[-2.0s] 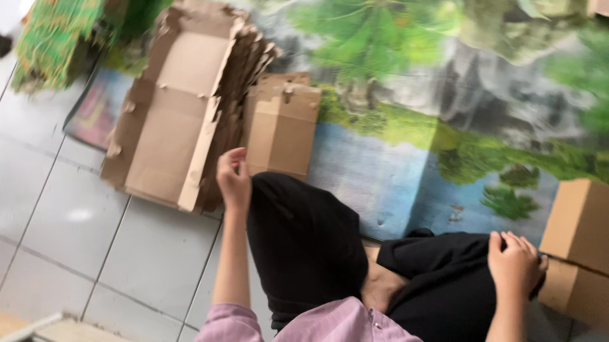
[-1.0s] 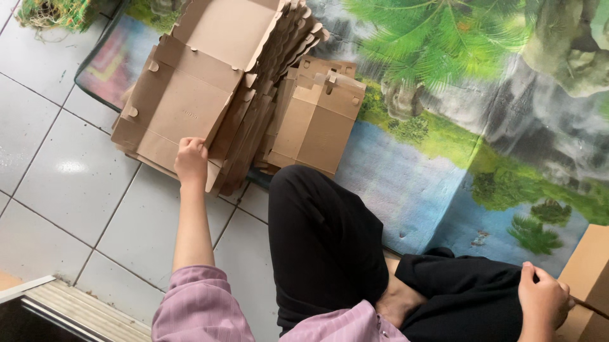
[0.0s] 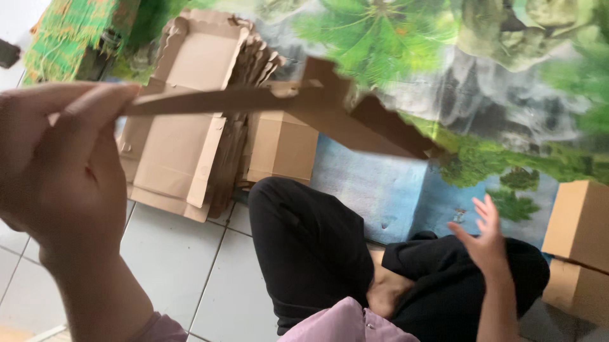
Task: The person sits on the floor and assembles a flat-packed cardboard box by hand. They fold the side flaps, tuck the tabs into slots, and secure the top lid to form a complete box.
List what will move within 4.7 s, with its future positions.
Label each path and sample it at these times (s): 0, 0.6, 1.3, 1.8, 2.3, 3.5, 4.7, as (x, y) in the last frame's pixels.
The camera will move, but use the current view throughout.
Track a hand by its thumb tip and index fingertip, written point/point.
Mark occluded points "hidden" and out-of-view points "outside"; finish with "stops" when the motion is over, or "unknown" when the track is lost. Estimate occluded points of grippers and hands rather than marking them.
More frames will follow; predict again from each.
flat brown cardboard box blank with scalloped lid: (314, 109) (410, 138) (422, 156) (406, 161) (405, 158) (402, 154) (401, 161)
left hand: (116, 81)/(136, 85) (439, 52)/(437, 17) (368, 207)/(390, 196) (366, 186)/(352, 168) (379, 217)/(380, 196) (375, 223)/(382, 197) (363, 205)/(362, 182)
right hand: (454, 226)/(486, 197) (429, 243)/(436, 229) (402, 249)/(413, 216) (400, 229)/(394, 201) (449, 204)/(457, 187) (427, 169)/(424, 142) (411, 232)/(414, 205)

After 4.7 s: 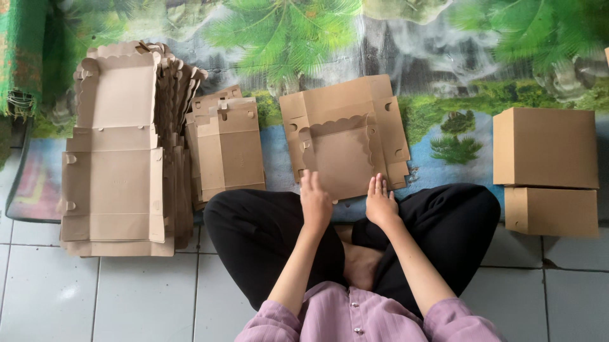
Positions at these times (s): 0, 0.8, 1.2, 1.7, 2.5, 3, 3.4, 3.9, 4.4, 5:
left hand: (323, 194)/(316, 172) (334, 212)/(334, 194) (332, 214)/(331, 194) (338, 209)/(331, 190) (329, 210)/(330, 194) (330, 209)/(330, 191) (353, 201)/(359, 187) (327, 195)/(325, 175) (330, 197)/(320, 167) (311, 140)/(307, 139)
right hand: (376, 206)/(374, 179) (337, 201)/(321, 182) (333, 171)/(314, 148) (325, 165)/(313, 146) (306, 165)/(290, 148) (320, 154)/(310, 128) (348, 137)/(339, 119) (372, 131)/(363, 108) (381, 149)/(367, 133) (376, 155)/(368, 135)

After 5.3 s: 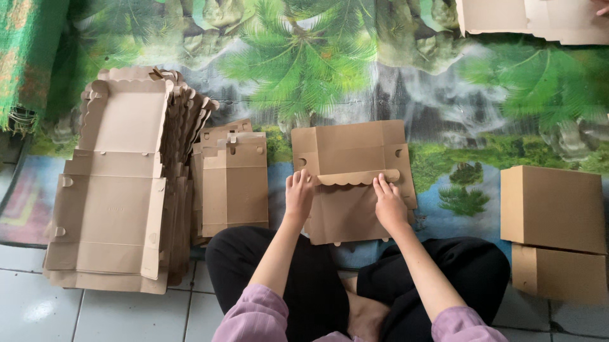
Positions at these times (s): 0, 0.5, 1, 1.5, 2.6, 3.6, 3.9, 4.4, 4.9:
flat brown cardboard box blank with scalloped lid: (353, 182) (354, 182) (353, 183) (354, 183) (354, 184) (352, 189) (351, 194) (391, 160) (361, 153)
left hand: (310, 183)/(311, 183) (319, 200)/(327, 183) (324, 198)/(326, 182) (321, 201)/(326, 182) (320, 202)/(326, 183) (289, 209)/(295, 193) (276, 214)/(278, 200) (278, 203)/(284, 194) (296, 204)/(291, 201)
right hand: (383, 202)/(376, 180) (364, 200)/(362, 174) (351, 203)/(333, 178) (384, 196)/(373, 169) (382, 205)/(365, 177) (394, 224)/(412, 208) (391, 225)/(400, 228) (479, 156)/(497, 140) (418, 170)/(436, 164)

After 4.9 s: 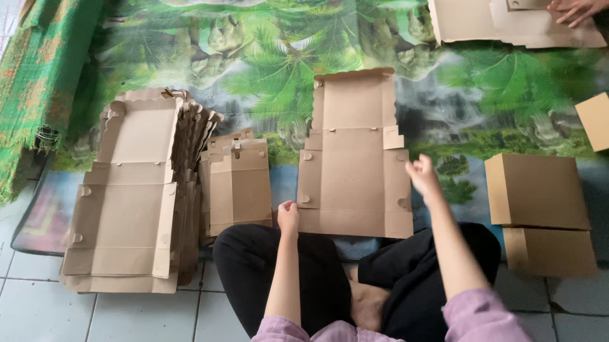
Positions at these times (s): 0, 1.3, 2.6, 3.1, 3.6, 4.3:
left hand: (295, 205)/(291, 202) (339, 239)/(326, 213) (335, 237)/(325, 214) (318, 229)/(320, 223) (317, 243)/(314, 227) (316, 242)/(315, 228)
right hand: (405, 162)/(422, 157) (373, 239)/(371, 216) (368, 231)/(368, 206) (369, 254)/(366, 230) (336, 245)/(318, 225) (325, 238)/(313, 219)

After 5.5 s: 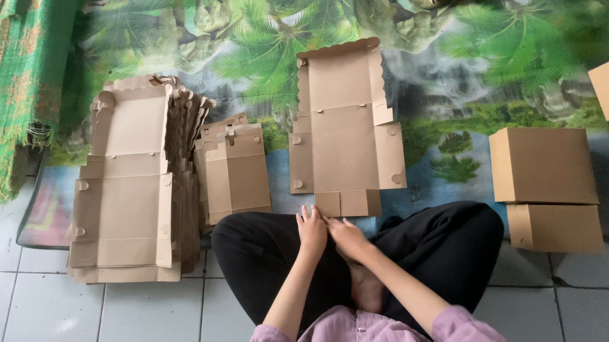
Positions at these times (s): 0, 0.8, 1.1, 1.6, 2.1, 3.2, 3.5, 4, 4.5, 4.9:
left hand: (319, 225)/(317, 213) (326, 222)/(328, 209) (352, 230)/(363, 201) (356, 243)/(363, 202) (352, 240)/(361, 201) (352, 239)/(359, 200) (354, 239)/(359, 199) (352, 237)/(359, 198) (356, 237)/(357, 201) (348, 227)/(360, 199)
right hand: (339, 228)/(325, 214) (385, 207)/(371, 177) (376, 208)/(368, 180) (375, 187)/(367, 162) (375, 158)/(366, 135) (388, 216)/(373, 185) (386, 207)/(371, 177) (377, 161)/(366, 135) (362, 180)/(358, 156) (366, 213)/(358, 188)

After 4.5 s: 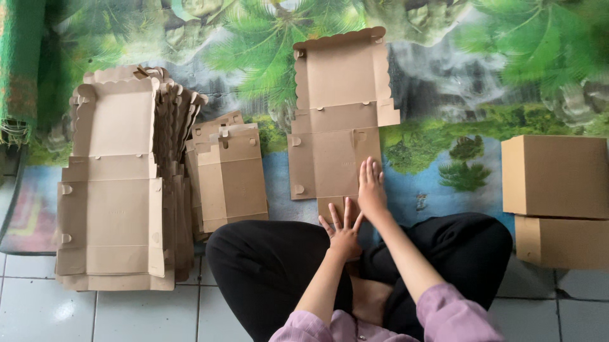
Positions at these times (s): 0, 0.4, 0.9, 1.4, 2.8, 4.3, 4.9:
flat brown cardboard box blank with scalloped lid: (342, 127) (342, 128) (345, 136) stops
left hand: (360, 251)/(362, 212) (352, 239)/(365, 210) (295, 208)/(286, 201) (325, 216)/(327, 206) (363, 245)/(338, 213) (363, 249)/(344, 223) (360, 245)/(345, 220)
right hand: (367, 189)/(364, 163) (370, 222)/(363, 195) (373, 235)/(364, 208) (373, 237)/(365, 208) (334, 180)/(315, 158) (336, 222)/(322, 205) (331, 207)/(318, 183)

